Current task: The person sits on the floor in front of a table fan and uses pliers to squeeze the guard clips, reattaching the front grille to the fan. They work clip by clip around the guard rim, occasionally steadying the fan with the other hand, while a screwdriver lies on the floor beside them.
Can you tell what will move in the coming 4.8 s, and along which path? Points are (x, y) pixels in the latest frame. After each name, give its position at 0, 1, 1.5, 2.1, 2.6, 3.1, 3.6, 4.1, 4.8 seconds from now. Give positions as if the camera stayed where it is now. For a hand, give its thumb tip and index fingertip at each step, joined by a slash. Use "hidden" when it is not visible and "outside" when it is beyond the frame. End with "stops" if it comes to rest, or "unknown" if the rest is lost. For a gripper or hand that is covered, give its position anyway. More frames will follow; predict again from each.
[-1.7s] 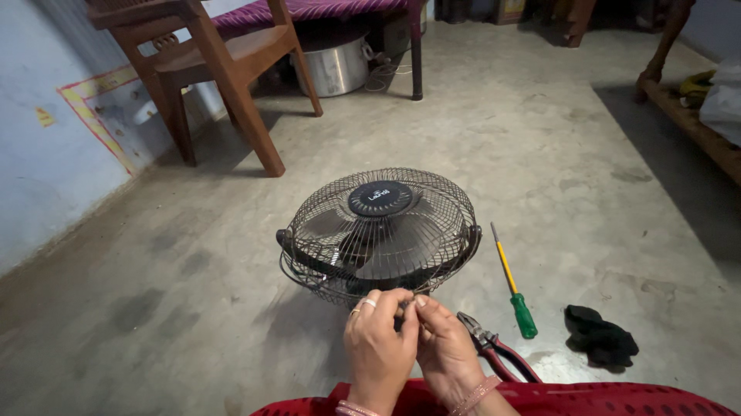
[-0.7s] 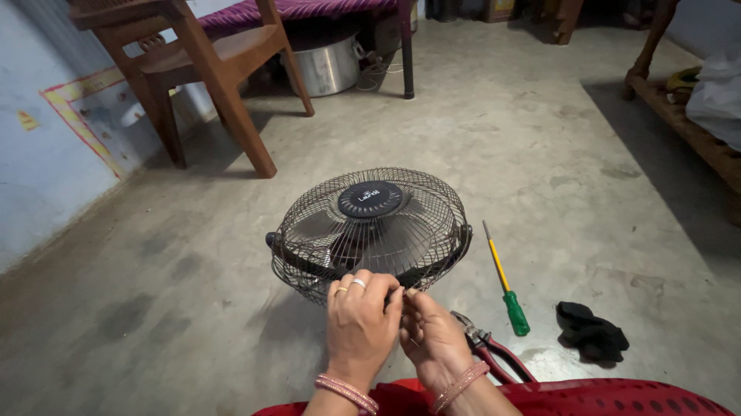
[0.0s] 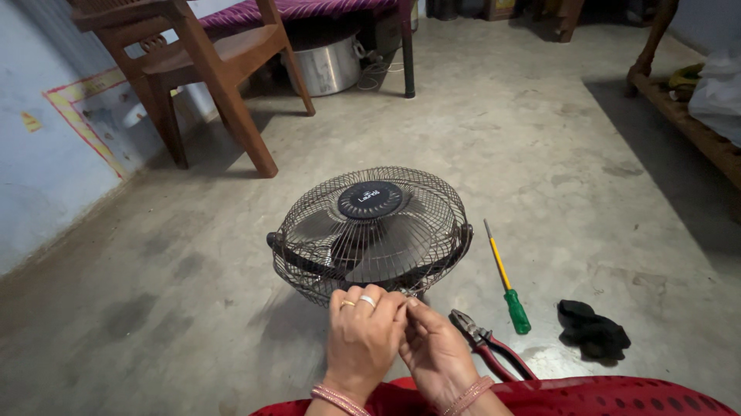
left hand: (405, 308)/(398, 301) (394, 317)/(396, 312) (392, 297)/(404, 305) (402, 292)/(409, 296) (402, 291)/(408, 295) (390, 299)/(396, 300) (397, 302)/(397, 286) stops

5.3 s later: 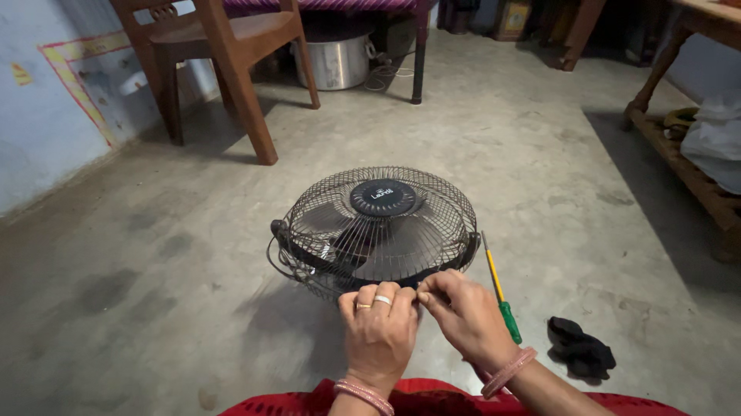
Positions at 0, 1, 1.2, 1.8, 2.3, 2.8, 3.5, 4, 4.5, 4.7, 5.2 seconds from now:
right hand: (424, 295)/(427, 291) (419, 325)/(423, 292) (422, 326)/(425, 292) (427, 326)/(427, 293) (431, 325)/(432, 294) (433, 323)/(438, 300) (425, 324)/(423, 294) (433, 330)/(431, 303) (437, 327)/(435, 315) stops

